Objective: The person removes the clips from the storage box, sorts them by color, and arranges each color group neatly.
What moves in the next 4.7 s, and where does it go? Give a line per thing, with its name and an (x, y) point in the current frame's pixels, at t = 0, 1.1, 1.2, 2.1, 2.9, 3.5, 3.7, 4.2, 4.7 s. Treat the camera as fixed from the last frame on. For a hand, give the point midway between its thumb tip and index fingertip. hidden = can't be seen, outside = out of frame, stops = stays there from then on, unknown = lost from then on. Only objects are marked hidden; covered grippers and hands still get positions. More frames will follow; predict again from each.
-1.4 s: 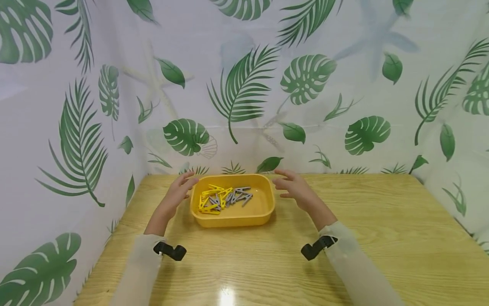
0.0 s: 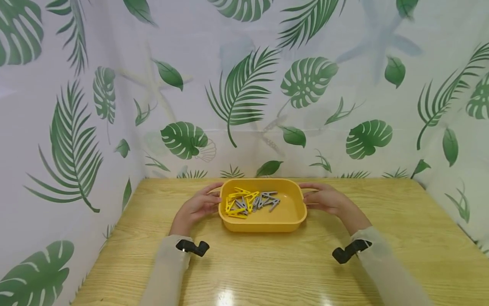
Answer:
gray clothespin: (272, 202) (272, 202) (272, 202) (274, 204) (276, 202) (301, 180) (314, 178) (324, 182) (323, 189)
right hand: (303, 190) (290, 191) (287, 193) (284, 200) (287, 198) (310, 181) (320, 179) (331, 185) (329, 191)

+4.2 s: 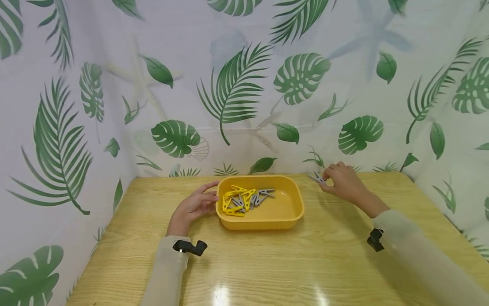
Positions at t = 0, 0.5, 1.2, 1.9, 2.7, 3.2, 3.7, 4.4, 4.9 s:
gray clothespin: (318, 178) (316, 184) (314, 188) stops
right hand: (324, 181) (322, 187) (319, 189) (317, 186) (280, 184) (266, 198) (262, 200) (266, 199) (266, 199)

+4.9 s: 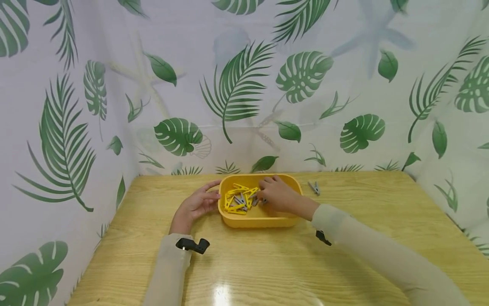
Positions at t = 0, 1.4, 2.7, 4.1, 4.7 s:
gray clothespin: (262, 201) (326, 175) (326, 188) stops
right hand: (268, 197) (328, 174) (329, 189) (326, 185) (287, 181)

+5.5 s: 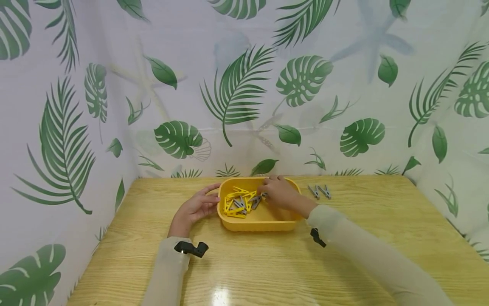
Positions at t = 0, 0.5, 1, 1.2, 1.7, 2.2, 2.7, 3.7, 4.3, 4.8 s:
gray clothespin: (256, 202) (256, 203) (257, 203) (256, 204) (256, 206) (258, 206) (263, 206) (289, 189) (326, 175) (339, 180)
right hand: (268, 195) (266, 194) (266, 195) (266, 195) (268, 197) (268, 199) (273, 200) (296, 188) (326, 175) (341, 180)

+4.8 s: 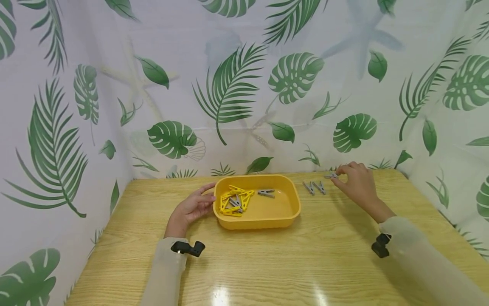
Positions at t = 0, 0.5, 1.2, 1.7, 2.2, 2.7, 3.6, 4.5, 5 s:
gray clothespin: (332, 176) (335, 186) (332, 188) stops
right hand: (334, 176) (337, 184) (335, 189) (333, 188) (332, 187) (329, 181) (273, 182) (267, 189) (268, 192)

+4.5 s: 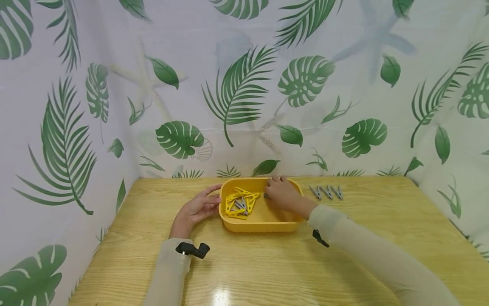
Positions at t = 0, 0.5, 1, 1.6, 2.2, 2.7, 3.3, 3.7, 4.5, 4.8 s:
gray clothespin: (267, 196) (268, 199) (267, 201) (270, 201) (277, 195) (298, 183) (334, 177) (348, 180) (349, 191) (349, 191)
right hand: (272, 192) (274, 195) (274, 197) (276, 196) (284, 193) (304, 182) (335, 176) (349, 178) (352, 189) (352, 189)

